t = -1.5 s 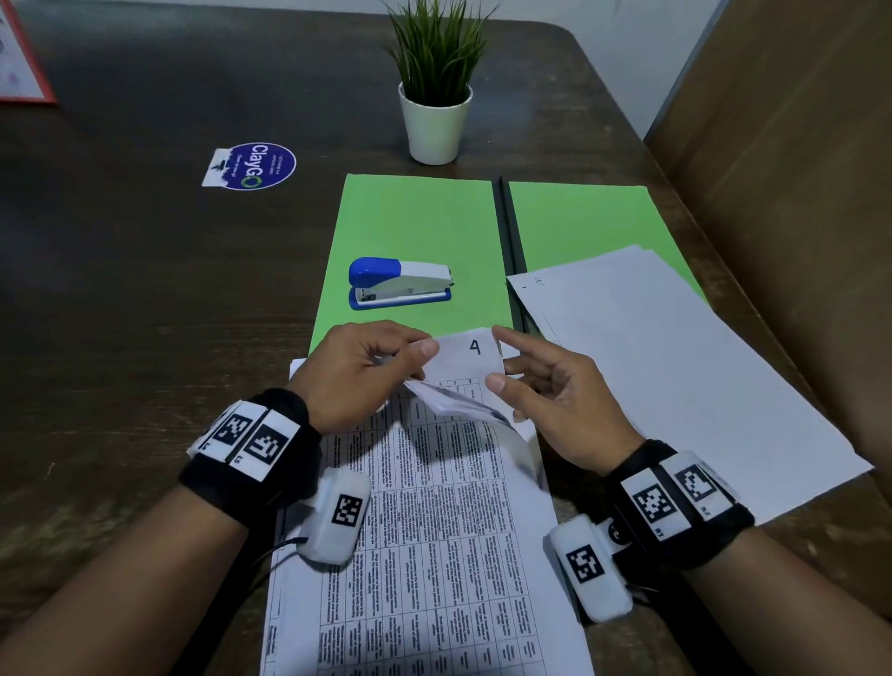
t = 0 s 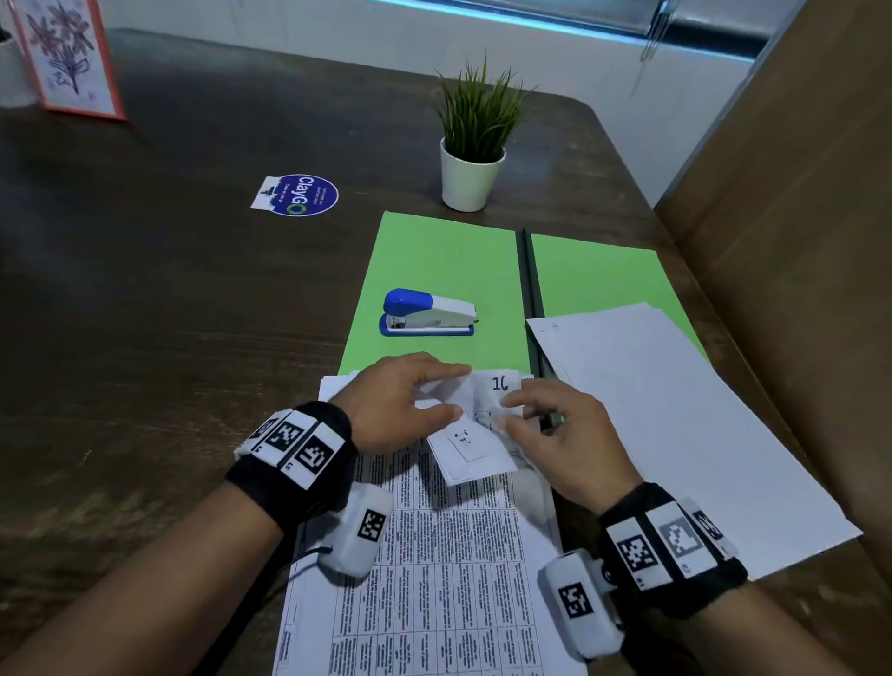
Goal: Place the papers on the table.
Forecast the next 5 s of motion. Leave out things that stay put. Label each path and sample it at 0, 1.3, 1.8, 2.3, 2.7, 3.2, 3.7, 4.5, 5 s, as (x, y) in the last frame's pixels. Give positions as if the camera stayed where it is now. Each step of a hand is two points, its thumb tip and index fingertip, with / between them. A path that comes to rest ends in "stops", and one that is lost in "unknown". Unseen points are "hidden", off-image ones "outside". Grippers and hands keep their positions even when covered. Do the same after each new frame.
printed sheet numbered 4: hidden (507, 433) (656, 392) (751, 244) (703, 424) (694, 426) stops
left hand: (459, 409)/(469, 369) (444, 398)/(438, 393) (444, 404)/(443, 398) (450, 405)/(449, 395) (460, 358)/(424, 400) (455, 354)/(430, 395) (451, 390)/(474, 361) stops
right hand: (500, 420)/(501, 406) (548, 424)/(561, 463) (762, 308)/(767, 356) (783, 269)/(809, 306) (584, 384)/(598, 390) (557, 370)/(580, 401) (510, 433)/(514, 380) stops

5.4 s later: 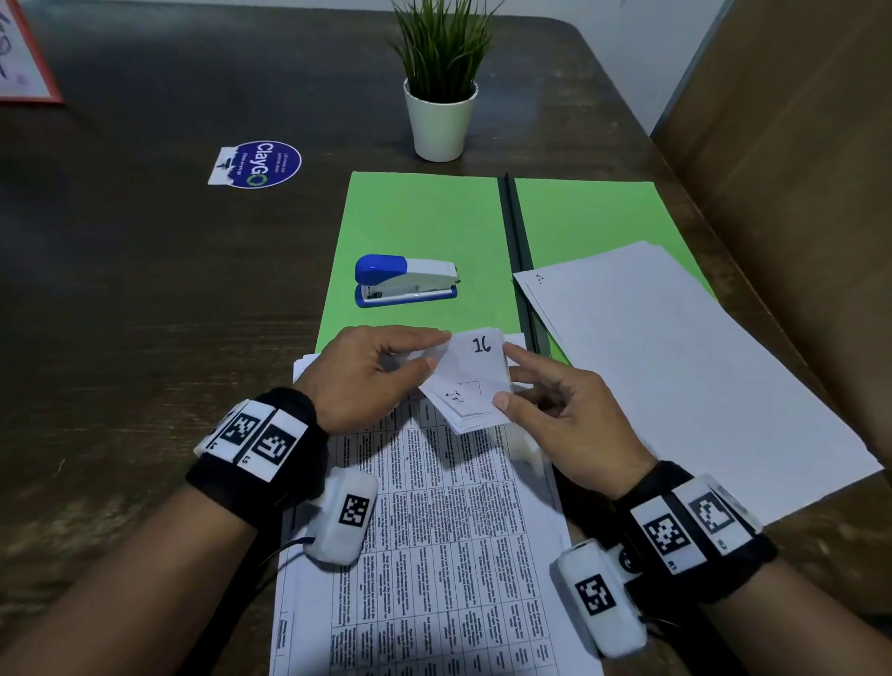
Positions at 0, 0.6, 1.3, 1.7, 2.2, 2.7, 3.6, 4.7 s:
left hand: (435, 355)/(451, 333) (438, 371)/(443, 368) (440, 365)/(446, 336) (444, 367)/(451, 331) (442, 376)/(447, 348) (436, 377)/(441, 372) (450, 382)/(448, 377) (418, 396)/(437, 383)
right hand: (497, 400)/(501, 340) (497, 402)/(501, 342) (493, 401)/(498, 340) (495, 404)/(499, 339) (493, 406)/(501, 342) (496, 384)/(498, 334) (466, 376)/(458, 355) (493, 379)/(509, 412)

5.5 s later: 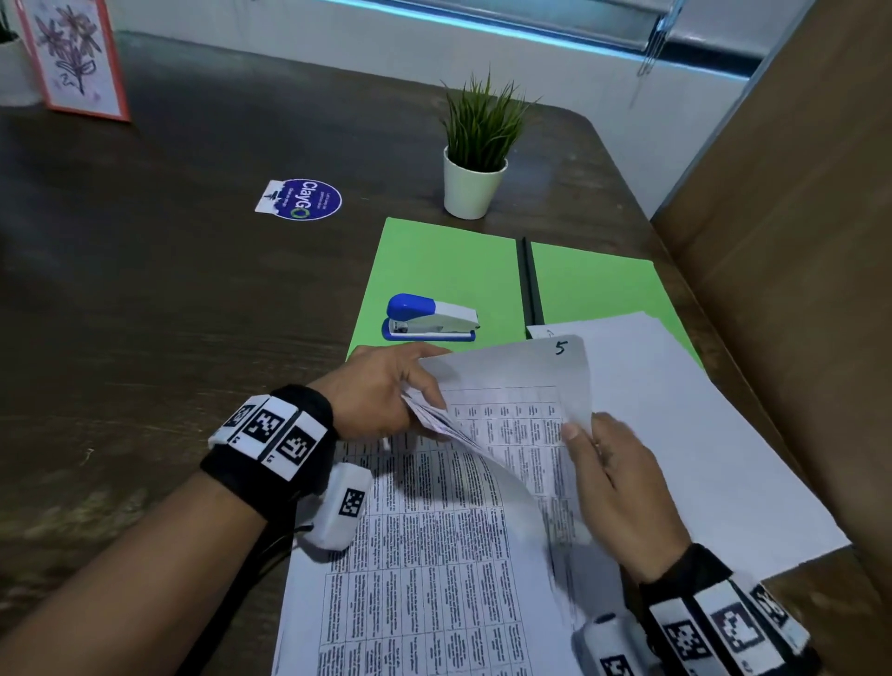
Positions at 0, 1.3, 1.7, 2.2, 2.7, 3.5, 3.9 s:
printed sheet numbered 5: (523, 446) (643, 289) (685, 425) stops
left hand: (443, 441)/(454, 421) (449, 443)/(449, 427) (450, 440)/(447, 426) (450, 444)/(453, 427) (460, 434)/(478, 414) (468, 439)/(475, 424) (471, 459)/(476, 431)
right hand: (567, 423)/(559, 453) (674, 315)/(665, 329) (585, 401)/(581, 338) (535, 422)/(529, 416) (517, 440)/(516, 436) (518, 433)/(520, 403) (512, 448)/(519, 445)

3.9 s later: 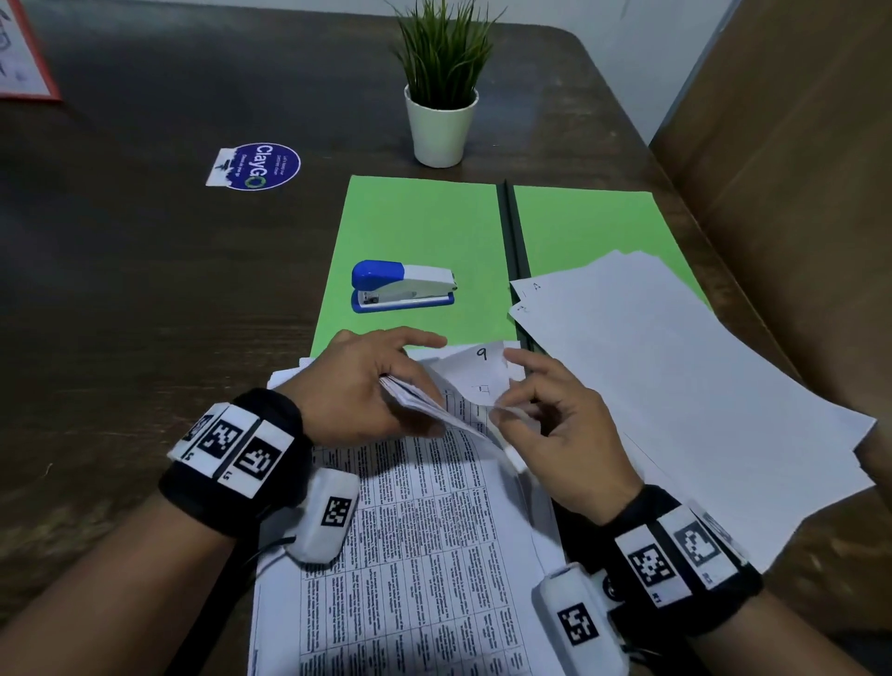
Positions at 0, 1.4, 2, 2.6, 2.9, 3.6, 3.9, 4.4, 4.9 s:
left hand: (444, 438)/(452, 406) (434, 417)/(449, 412) (440, 419)/(450, 413) (436, 418)/(451, 409) (432, 419)/(450, 413) (441, 417)/(451, 413) stops
right hand: (495, 419)/(499, 417) (489, 397)/(514, 346) (478, 375)/(487, 331) (475, 371)/(484, 336) (479, 373)/(484, 347) (484, 374)/(489, 337) (495, 363)/(515, 336) (495, 371)/(525, 376) (482, 401)/(492, 419)

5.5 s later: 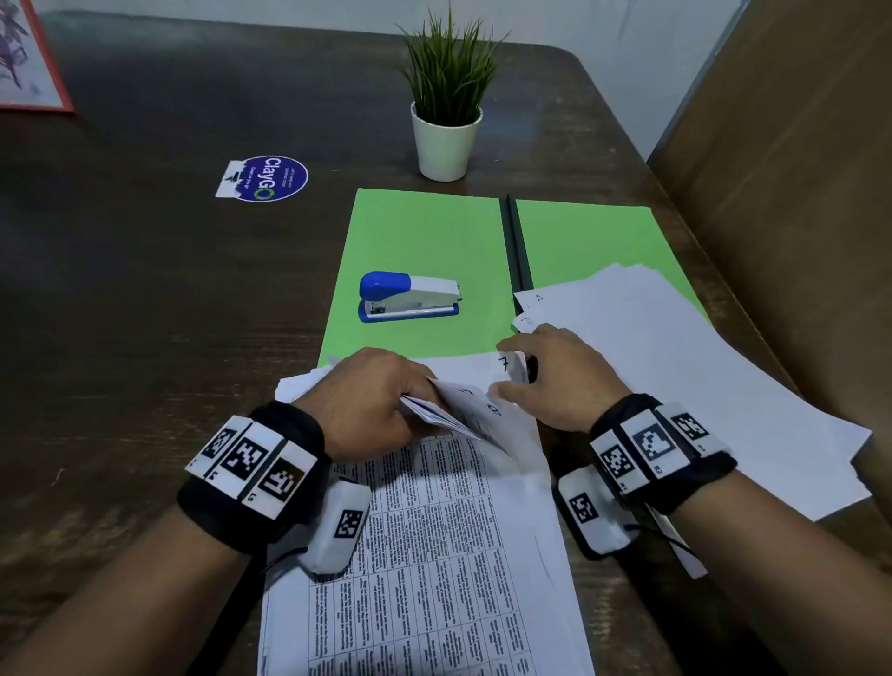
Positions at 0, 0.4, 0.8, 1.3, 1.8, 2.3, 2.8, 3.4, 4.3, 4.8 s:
stack of printed papers: (422, 537) (422, 536) (422, 538) (421, 536) (422, 535) (422, 536) (421, 537) (420, 536) (412, 531) (405, 542)
printed sheet numbered 6: hidden hidden hidden hidden (491, 372) (474, 371) (472, 370) (487, 373) (547, 365) (663, 212)
printed sheet numbered 7: (488, 369) (485, 366) (480, 373) (472, 382) (472, 383) (472, 384) (471, 385) (471, 385) hidden hidden
left hand: (448, 422)/(454, 425) (441, 425)/(447, 419) (445, 426)/(454, 426) (443, 425)/(455, 424) (446, 428)/(455, 428) (455, 429)/(449, 430) (456, 429)/(454, 429) (453, 431)/(454, 433) (444, 421)/(420, 434) (441, 427)/(415, 434)
right hand: (491, 384)/(498, 342) (501, 371)/(504, 375) (508, 363)/(507, 396) (502, 384)/(510, 341) (502, 406)/(509, 419) (490, 366)/(513, 419) (503, 379)/(497, 358) (494, 373)/(521, 398) (642, 327)/(657, 373) (753, 83)/(741, 122)

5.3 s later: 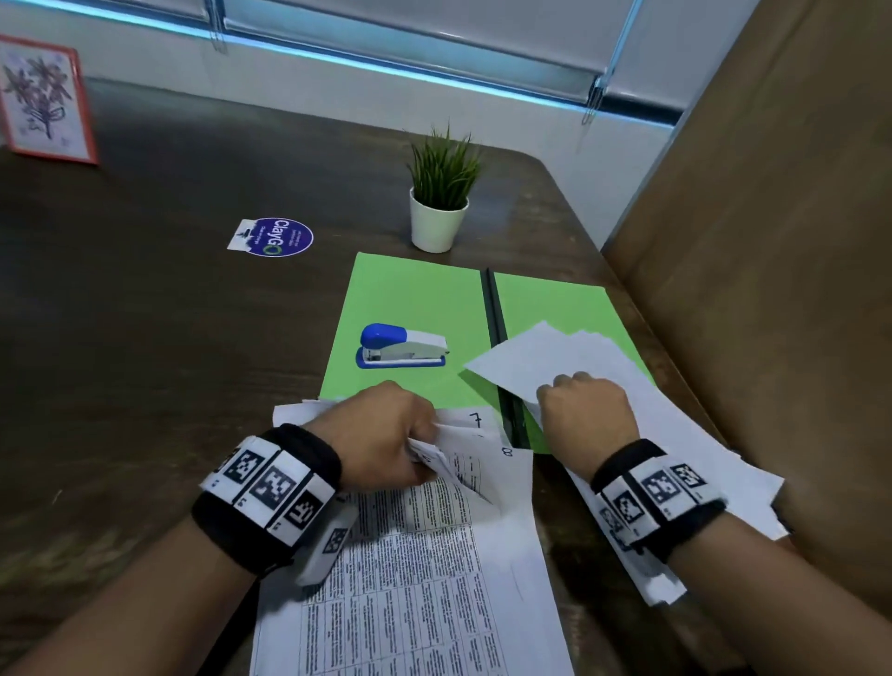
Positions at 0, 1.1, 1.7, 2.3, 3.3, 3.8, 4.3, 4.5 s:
printed sheet numbered 6: (641, 425) (631, 335) (646, 435) stops
printed sheet numbered 7: (470, 421) (467, 426) (466, 422) (466, 417) (486, 407) (475, 376) (600, 229) (598, 308)
left hand: (440, 466)/(428, 469) (437, 467)/(427, 474) (438, 472)/(425, 477) (436, 468)/(435, 473) (443, 468)/(407, 469) (432, 456)/(413, 458) (436, 453)/(426, 450) (441, 454)/(435, 451)
right hand: (572, 448)/(565, 434) (657, 364)/(648, 361) (507, 419)/(507, 421) (502, 465)/(501, 459) (506, 451)/(512, 482) (528, 447)/(537, 484) (708, 179)/(689, 191) (634, 255)/(632, 278)

